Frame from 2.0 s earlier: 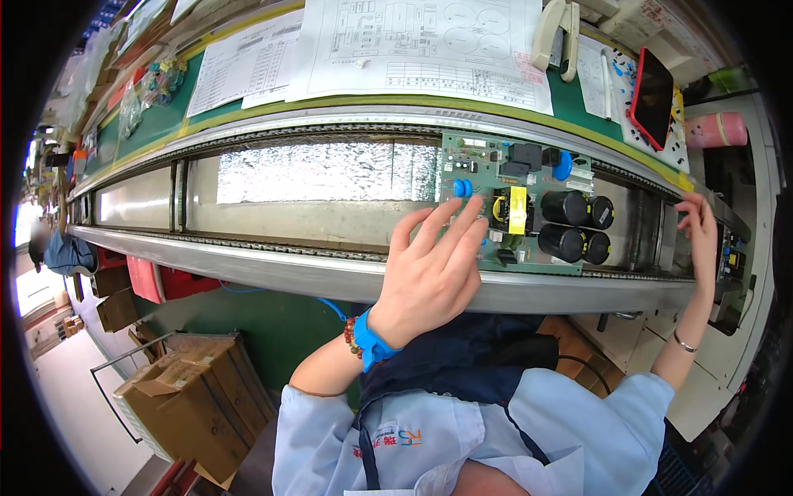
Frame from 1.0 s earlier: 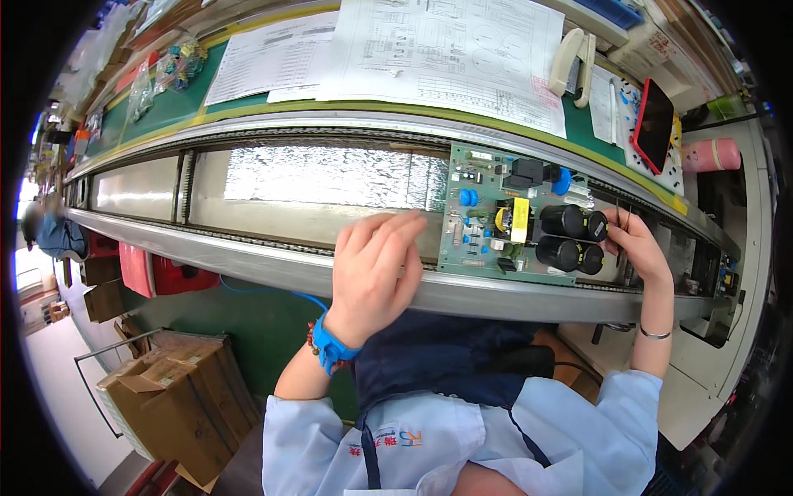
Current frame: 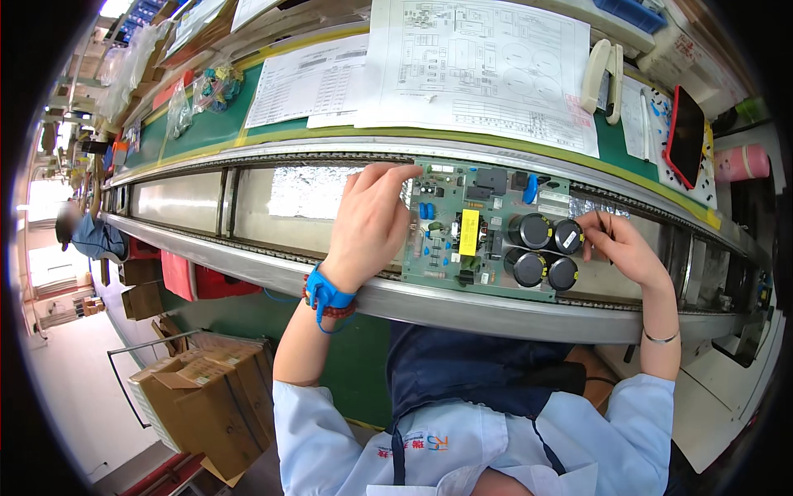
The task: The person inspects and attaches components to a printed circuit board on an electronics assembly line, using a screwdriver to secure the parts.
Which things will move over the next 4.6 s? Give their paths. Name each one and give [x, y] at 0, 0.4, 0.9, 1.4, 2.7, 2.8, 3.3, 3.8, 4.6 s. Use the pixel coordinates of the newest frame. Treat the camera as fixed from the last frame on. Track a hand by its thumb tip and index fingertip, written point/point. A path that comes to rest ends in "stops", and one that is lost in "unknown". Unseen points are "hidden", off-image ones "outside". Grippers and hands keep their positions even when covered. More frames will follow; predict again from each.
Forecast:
green circuit board with black capacitors: [489, 231] [489, 231] [488, 231] [491, 231] [514, 238] [514, 238] [514, 238] [514, 238] [549, 238]
black tweezers: [603, 224] [605, 227] [606, 226] hidden [659, 208] [661, 209] [678, 218] [665, 220] [640, 203]
left hand: [398, 202]/[418, 171] [415, 200]/[433, 174] [416, 199]/[435, 168] [436, 209]/[459, 179] [495, 173]/[498, 170] [501, 172]/[503, 170] [509, 173]/[511, 172] [509, 168]/[524, 162] [475, 147]/[479, 141]

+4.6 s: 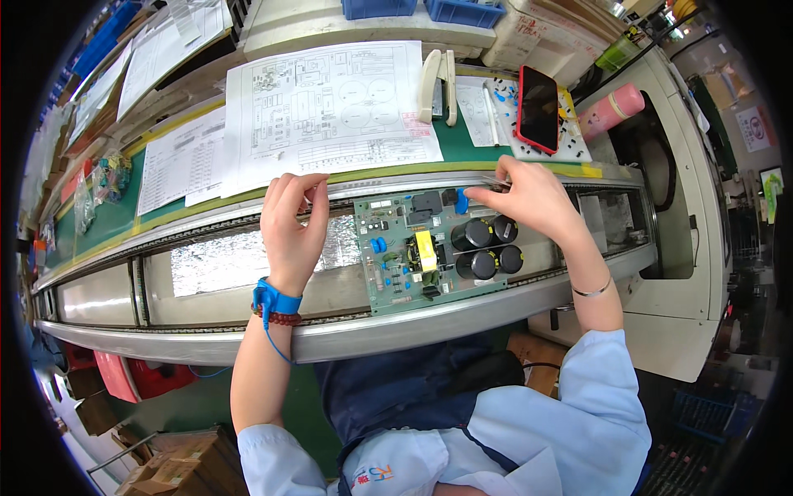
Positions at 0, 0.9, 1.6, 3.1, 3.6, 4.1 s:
green circuit board with black capacitors: [434, 248] [453, 240] [481, 235] [511, 222] [513, 218] [564, 216]
black tweezers: [502, 185] hidden hidden [398, 244] hidden hidden
left hand: [323, 187]/[325, 181] [323, 191]/[327, 185] [327, 186]/[328, 182] [314, 179]/[314, 174] [308, 180]/[309, 176] [306, 181]/[307, 178]
right hand: [474, 195]/[509, 185] [498, 189]/[526, 182] [500, 187]/[499, 161] [417, 254]/[413, 244] [437, 249]/[437, 241] [508, 237]/[508, 227]

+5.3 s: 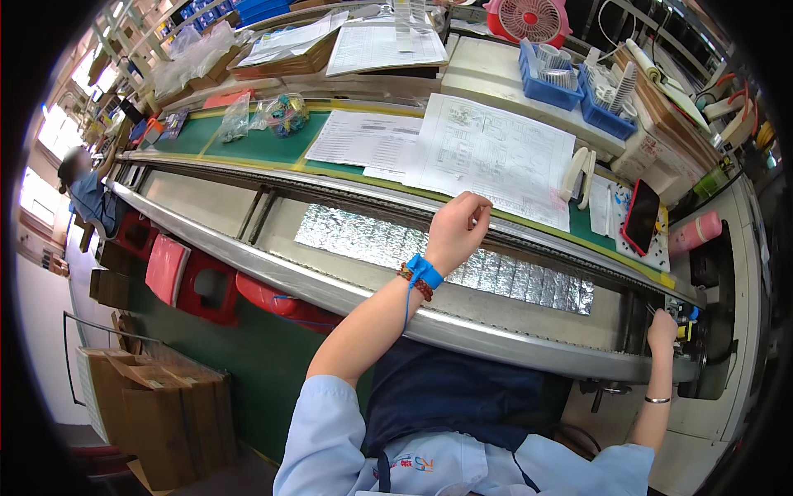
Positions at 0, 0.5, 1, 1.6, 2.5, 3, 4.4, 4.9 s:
green circuit board with black capacitors: [682, 326] [687, 329] [687, 328] [691, 331] [710, 333] [719, 343] hidden hidden
black tweezers: [653, 312] [657, 313] [658, 312] [667, 316] [689, 323] hidden [557, 268] [555, 268]
left hand: [487, 212]/[487, 208] [487, 213]/[488, 208] [487, 213]/[488, 208] [488, 212]/[489, 207] [481, 215]/[483, 210] [501, 230]/[504, 223] [547, 285]/[543, 272] [543, 288]/[539, 277]
right hand: [656, 325]/[656, 320] [660, 325]/[660, 321] [662, 329]/[662, 324] [668, 330]/[668, 327] [691, 334]/[693, 332] [704, 306]/[706, 300] [555, 261]/[546, 259] [548, 265]/[542, 261]

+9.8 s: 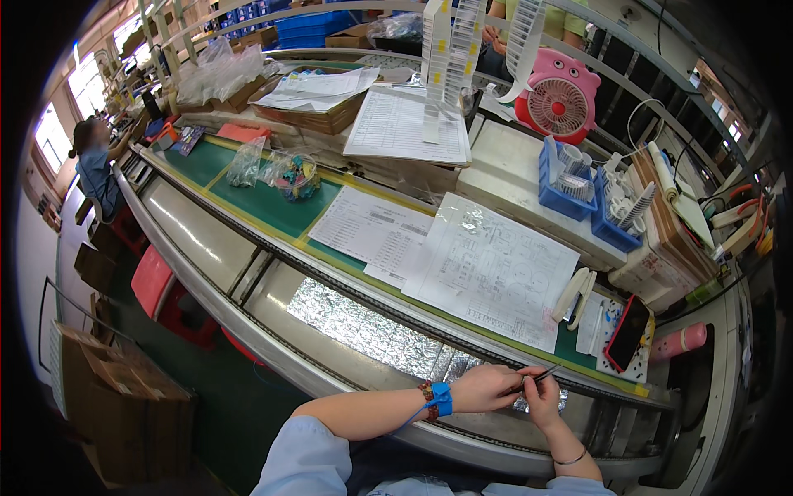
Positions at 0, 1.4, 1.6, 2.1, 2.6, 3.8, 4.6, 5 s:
black tweezers: [534, 379] [534, 379] [534, 379] [533, 380] [533, 378] [533, 378] [521, 395] [520, 370]
right hand: [524, 379]/[520, 373] [523, 379]/[519, 373] [523, 379]/[519, 373] [524, 378]/[519, 373] [523, 379]/[519, 373] [526, 379]/[522, 372] [522, 386]/[530, 388] [511, 382]/[519, 375]

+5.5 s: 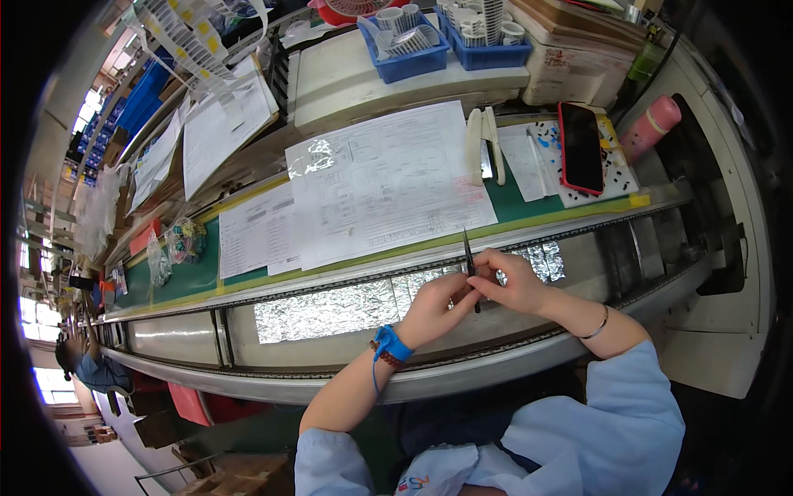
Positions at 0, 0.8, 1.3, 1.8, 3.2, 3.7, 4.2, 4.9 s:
black tweezers: [471, 269] [474, 265] [367, 222] [356, 217] [353, 206] [360, 201] [360, 201] [366, 208]
small black electronic component: hidden hidden hidden [316, 33] [329, 245] [369, 235] [368, 233] [349, 40]
left hand: [479, 296]/[473, 292] [480, 292]/[473, 291] [388, 224]/[402, 234] [371, 217]/[386, 225] [378, 216]/[385, 226] [395, 228]/[391, 220] [394, 227]/[391, 217] [383, 211]/[393, 227]
right hand: [470, 284]/[475, 270] [472, 281]/[476, 268] [476, 212]/[470, 210] [318, 40]/[321, 29] [338, 249]/[312, 223] [352, 260]/[323, 235] [353, 258]/[322, 232] [348, 46]/[345, 42]

